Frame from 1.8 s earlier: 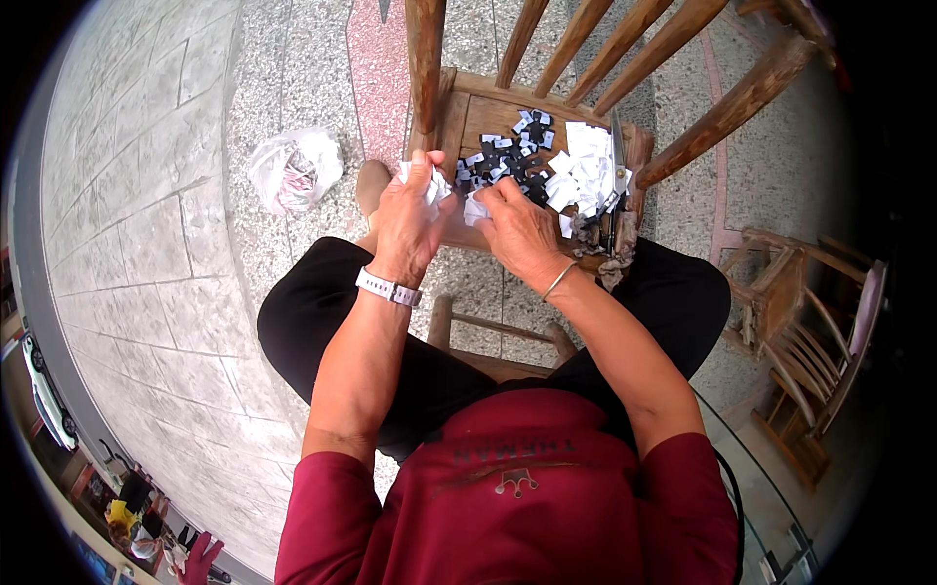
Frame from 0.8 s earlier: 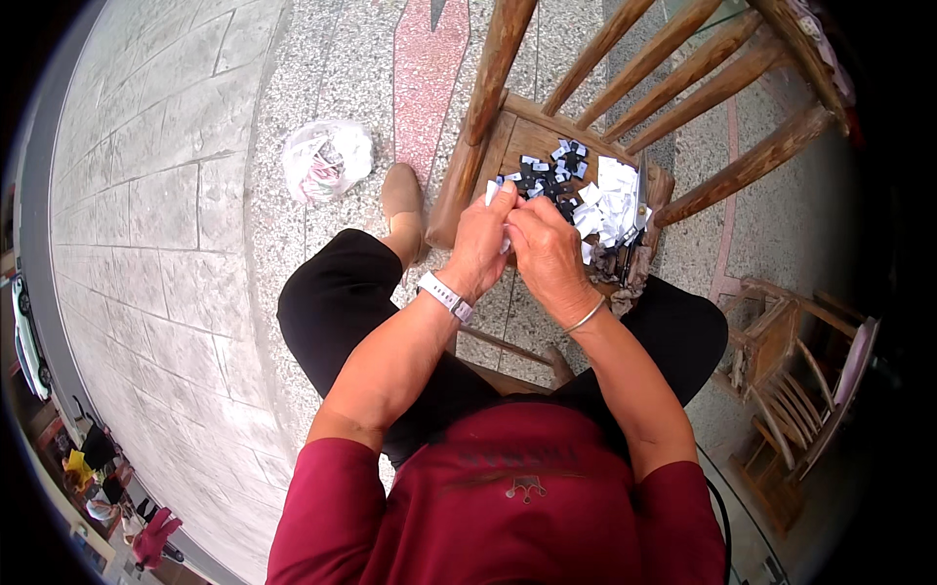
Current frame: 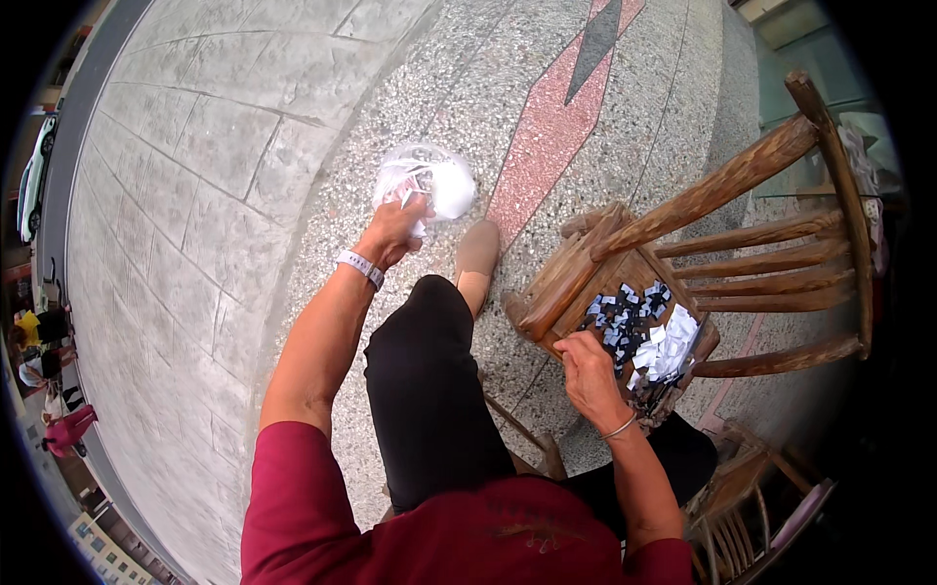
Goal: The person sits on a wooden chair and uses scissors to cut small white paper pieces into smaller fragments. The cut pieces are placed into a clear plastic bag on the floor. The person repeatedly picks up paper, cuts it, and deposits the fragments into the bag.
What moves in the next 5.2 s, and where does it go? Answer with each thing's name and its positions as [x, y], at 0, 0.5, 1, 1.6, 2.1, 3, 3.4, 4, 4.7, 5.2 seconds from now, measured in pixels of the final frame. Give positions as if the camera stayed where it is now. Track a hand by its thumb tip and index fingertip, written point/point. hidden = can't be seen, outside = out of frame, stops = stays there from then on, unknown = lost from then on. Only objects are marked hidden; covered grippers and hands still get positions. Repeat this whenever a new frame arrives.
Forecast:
handful of white paper scraps: [410, 212] [428, 193] hidden hidden hidden hidden hidden hidden hidden hidden
bunch of black and white label scraps: [625, 317] [625, 317] [625, 317] [625, 317] [636, 326] [644, 312] [634, 315] [625, 312] [630, 307] [649, 299]
left hand: [426, 195]/[433, 210] [424, 180]/[422, 177] [420, 179]/[418, 168] [439, 178]/[439, 177] [587, 345]/[631, 306] [618, 362]/[658, 314] [612, 340]/[637, 305] [616, 333]/[631, 325] [617, 320]/[632, 315] [640, 282]/[637, 284]
right hand: [571, 352]/[564, 347] [567, 368]/[560, 362] [565, 374]/[558, 365] [570, 379]/[566, 370] [609, 388]/[616, 386] [622, 385]/[623, 386] [629, 366]/[631, 362] [632, 354]/[640, 350] [646, 352]/[647, 351] [640, 339]/[639, 341]

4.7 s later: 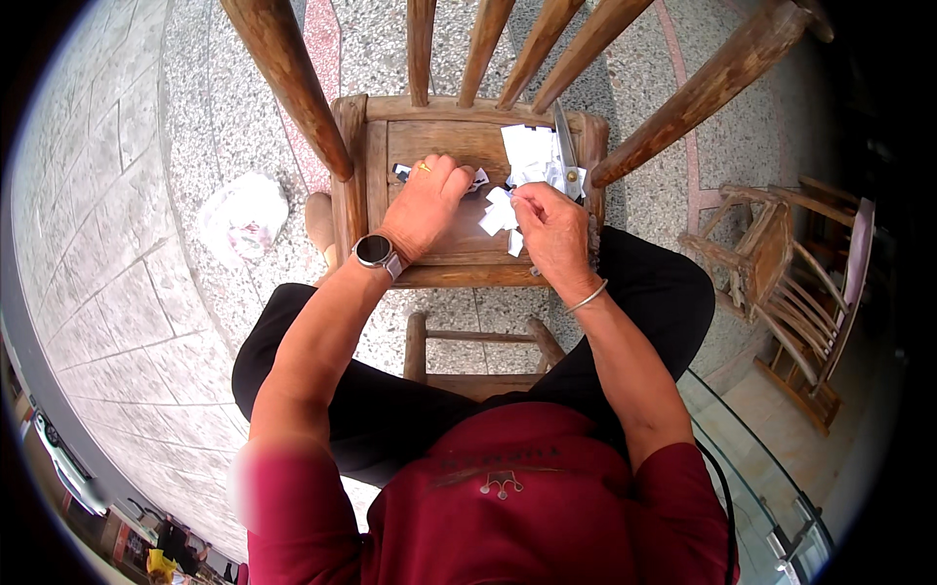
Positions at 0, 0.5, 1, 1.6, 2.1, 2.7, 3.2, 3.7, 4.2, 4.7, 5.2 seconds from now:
bunch of black and white label scraps: [436, 181] [440, 159] [456, 199] [356, 250] [207, 293] [244, 221] [247, 230] stops
small bunch of black label strips: hidden hidden hidden hidden [422, 216] [422, 216] [422, 216] [422, 216] [426, 187] [418, 185] [410, 184]
left hand: [457, 194]/[470, 177] [442, 141]/[445, 145] [472, 155]/[480, 164] [406, 181]/[409, 207] [235, 231]/[240, 240] [255, 214]/[261, 209] [246, 228]/[252, 225] [259, 217]/[261, 219] [424, 233]/[441, 189] [420, 209]/[418, 201] [408, 189]/[398, 188]
right hand: [516, 203]/[518, 200] [488, 198]/[493, 199] [473, 195]/[476, 190] [454, 240]/[427, 222] [446, 308]/[433, 303] [459, 304]/[451, 298] [449, 312]/[439, 304] [496, 238]/[497, 225] [464, 145]/[467, 133] [501, 187]/[503, 181] [494, 183]/[497, 181]

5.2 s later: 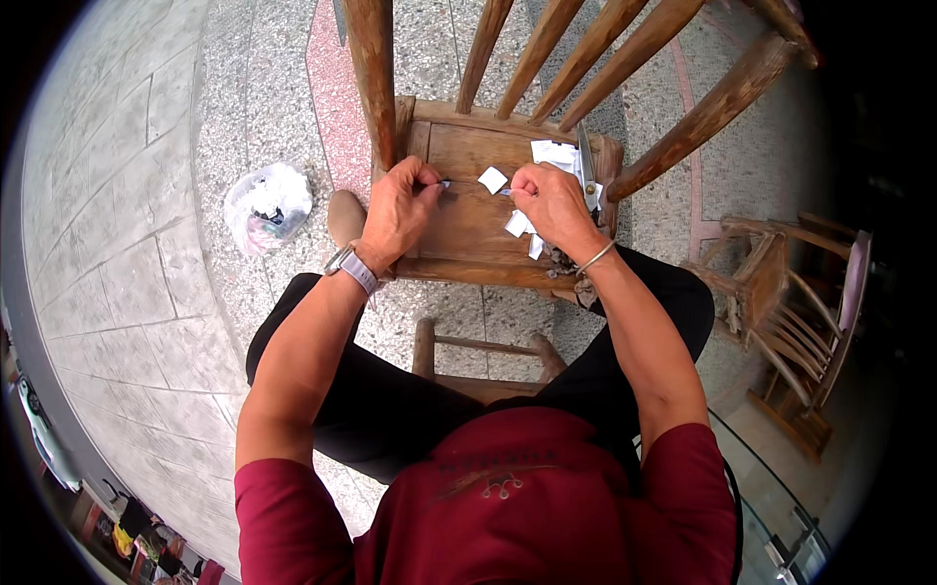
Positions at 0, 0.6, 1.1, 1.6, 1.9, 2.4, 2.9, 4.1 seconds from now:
small bunch of black label strips: [442, 184] [433, 184] [432, 182] [455, 179] [429, 170] [262, 206] [273, 208] hidden
left hand: [439, 188]/[431, 187] [421, 189]/[410, 185] [422, 188]/[428, 173] [456, 180]/[465, 173] [432, 166]/[440, 164] [257, 198]/[261, 192] [279, 201]/[279, 200] [239, 216]/[238, 210]
right hand: [518, 191]/[521, 190] [456, 187]/[457, 186] [451, 191]/[452, 193] [459, 180]/[460, 183] [455, 188]/[441, 174] [372, 214]/[352, 196] [455, 253]/[435, 251] [435, 262]/[421, 257]

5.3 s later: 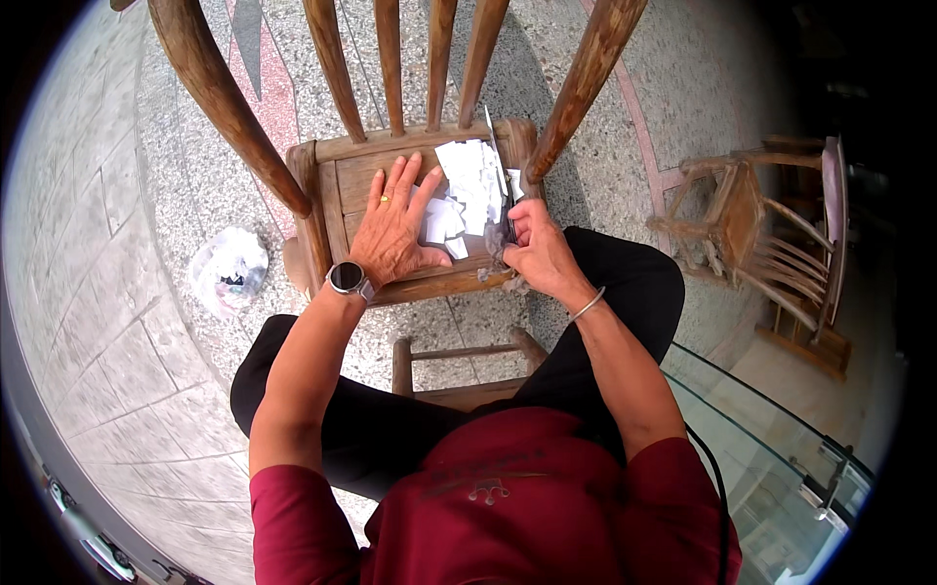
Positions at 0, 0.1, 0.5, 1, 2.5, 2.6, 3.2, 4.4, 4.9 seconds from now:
scissors with cloth-wrapped handles: [505, 197] [516, 201] [536, 201] [538, 198] [394, 249] stops
pile of white paper squares: [464, 190] [469, 190] [476, 181] [471, 179] [330, 240] [327, 240] [301, 243] [301, 251] [313, 247]
left hand: [446, 264]/[436, 169] [456, 264]/[453, 168] [508, 256]/[518, 183] [488, 215]/[488, 195] [320, 189]/[326, 200] [314, 190]/[324, 198] [287, 199]/[301, 195] [279, 202]/[301, 196] [289, 193]/[315, 196]
right hand: [505, 250]/[511, 219] [528, 254]/[526, 221] [553, 270]/[552, 236] [551, 270]/[551, 242] [437, 201]/[461, 175] [433, 201]/[456, 174] [467, 180]/[476, 167] [433, 187]/[441, 183] [395, 193]/[402, 193]

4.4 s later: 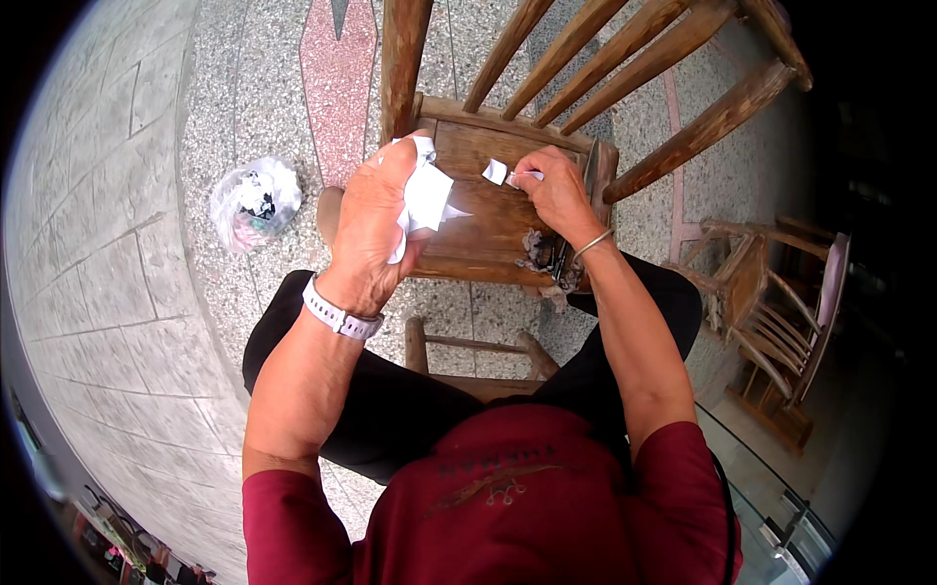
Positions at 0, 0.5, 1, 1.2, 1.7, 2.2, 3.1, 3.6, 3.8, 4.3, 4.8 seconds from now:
bunch of black and white label scraps: [263, 205] [263, 205] [263, 205] [263, 205] [263, 205] [263, 205] hidden hidden hidden [274, 223] [271, 225]
pile of white paper squares: [425, 196] [433, 197] [458, 229] [460, 228] [462, 239] [466, 243] [260, 237] [283, 191] [293, 184] hidden hidden
left hand: [415, 137]/[430, 141] [424, 133]/[441, 147] [461, 178]/[471, 190] [460, 186]/[475, 192] [467, 183]/[483, 193] [477, 183]/[491, 196] [244, 211]/[256, 212] [274, 187]/[275, 191] [282, 192]/[282, 193] [241, 238]/[238, 236] [236, 238]/[238, 233]
right hand: [518, 179]/[526, 178] [498, 173]/[502, 175] [453, 223]/[464, 210] [463, 228]/[469, 208] [470, 225]/[473, 220] [473, 215]/[478, 201] [438, 233]/[428, 222] [459, 237]/[447, 233] stops

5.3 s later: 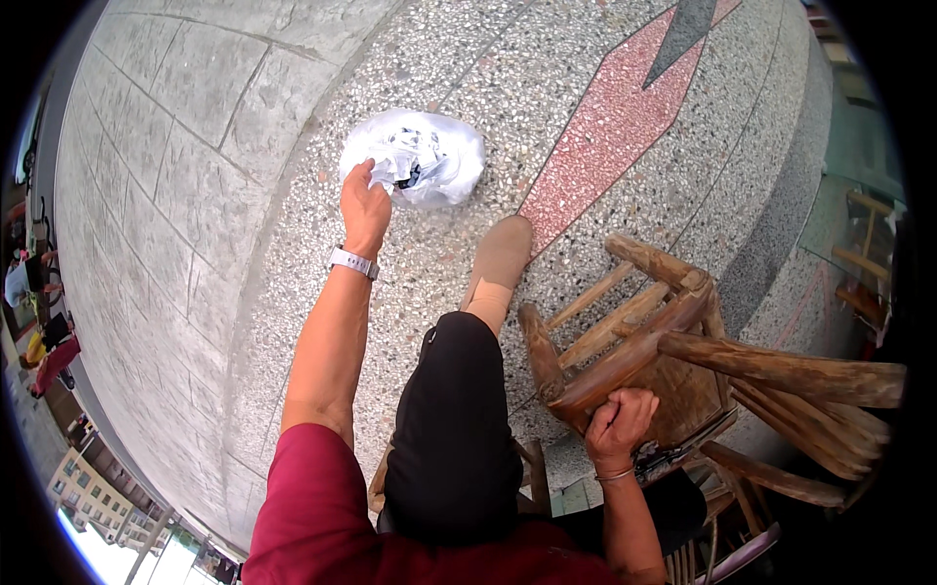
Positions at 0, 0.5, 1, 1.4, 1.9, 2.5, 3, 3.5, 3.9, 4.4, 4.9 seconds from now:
clear plastic bag: [413, 156] [421, 159] [417, 161] [419, 166] [422, 165] [400, 202] [316, 219] [339, 452] outside outside [588, 543]
scissors with cloth-wrapped handles: [676, 452] [676, 452] [676, 452] [676, 452] [676, 452] [676, 452] [677, 442] [669, 436] [646, 568] [633, 550] [587, 479]
bunch of black and white label scraps: [408, 177] [423, 178] [425, 181] [427, 183] [429, 185] [398, 191] [324, 152] [338, 193] [624, 465] [637, 501] [608, 443]
left hand: [379, 189]/[370, 168] [386, 201]/[379, 117] [404, 178]/[410, 171] [424, 181]/[421, 162] [408, 168]/[411, 159] [367, 176]/[374, 182] [269, 159]/[278, 153] [253, 221]/[279, 209] [603, 490]/[639, 469] [642, 514]/[629, 504] [604, 450]/[591, 451]
right hand: [615, 402]/[613, 398] [616, 404]/[615, 398] [616, 405]/[614, 399] [617, 406]/[616, 401] [613, 406]/[613, 398] [594, 391]/[601, 385] [645, 443]/[660, 441] [647, 437]/[676, 420] [594, 557]/[661, 539] [564, 553]/[615, 533] [615, 557]/[636, 542]

